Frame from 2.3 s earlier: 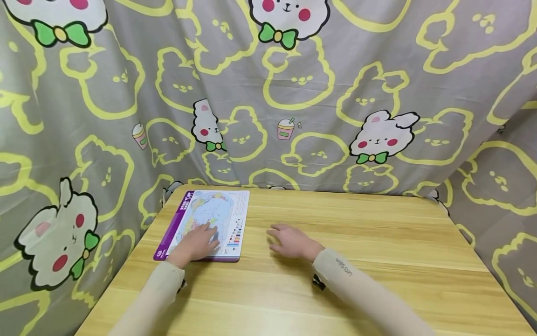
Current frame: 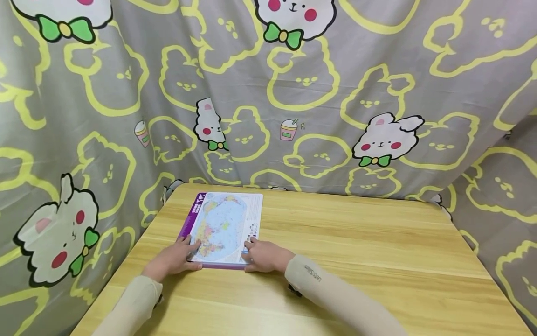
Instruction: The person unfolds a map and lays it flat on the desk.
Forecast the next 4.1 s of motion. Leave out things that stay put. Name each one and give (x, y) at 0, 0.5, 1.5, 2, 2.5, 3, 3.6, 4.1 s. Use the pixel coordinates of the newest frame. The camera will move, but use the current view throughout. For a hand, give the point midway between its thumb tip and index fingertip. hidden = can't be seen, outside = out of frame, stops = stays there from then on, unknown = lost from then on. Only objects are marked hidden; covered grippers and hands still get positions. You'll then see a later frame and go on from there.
folding world map with purple border: (219, 229) (229, 230) (250, 234) (262, 234) (272, 233) (282, 233) (293, 233) (302, 232)
left hand: (200, 258) (211, 261) (228, 264) (242, 266) (252, 265) (263, 264) (275, 264) (284, 263)
right hand: (242, 266) (255, 270) (278, 272) (293, 271) (301, 271) (313, 270) (325, 269) (333, 268)

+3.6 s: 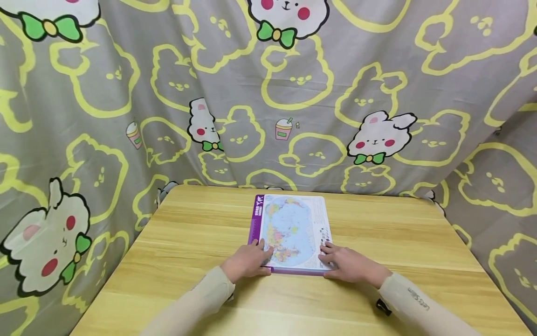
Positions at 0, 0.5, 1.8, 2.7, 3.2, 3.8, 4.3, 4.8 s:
folding world map with purple border: (290, 232) (299, 231) (310, 230) stops
left hand: (273, 264) (282, 263) (295, 259) (276, 259) unknown
right hand: (322, 268) (331, 267) (343, 265) (338, 264) (313, 261) (289, 262) (282, 263) (282, 261)

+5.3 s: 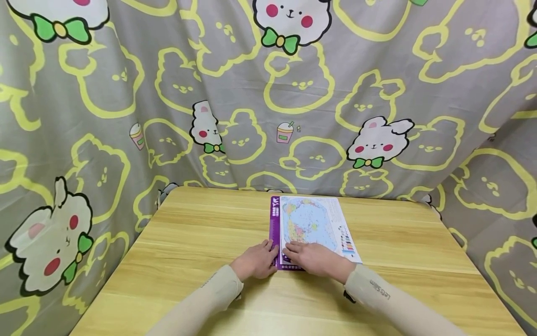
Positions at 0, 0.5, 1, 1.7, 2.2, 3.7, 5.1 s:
folding world map with purple border: (313, 231) (315, 230) (318, 228) (320, 227) (320, 225) (314, 222) (309, 220)
left hand: (279, 260) (280, 261) (281, 260) (278, 264) (275, 261) (253, 258) (233, 254)
right hand: (289, 257) (291, 254) (297, 251) (305, 245) (314, 243) (330, 236) (339, 233)

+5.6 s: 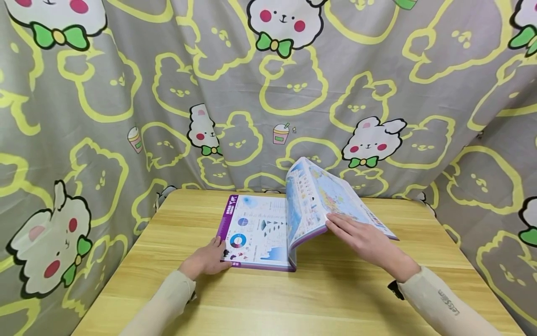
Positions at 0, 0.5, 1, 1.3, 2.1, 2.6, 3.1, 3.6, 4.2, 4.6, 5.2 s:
left hand: (226, 255) (220, 255) (216, 254) (213, 254) (208, 253) stops
right hand: (336, 230) (340, 231) (344, 232) (347, 234) (356, 239) (359, 242) (360, 245) (361, 247) (360, 252) (359, 255) (358, 259)

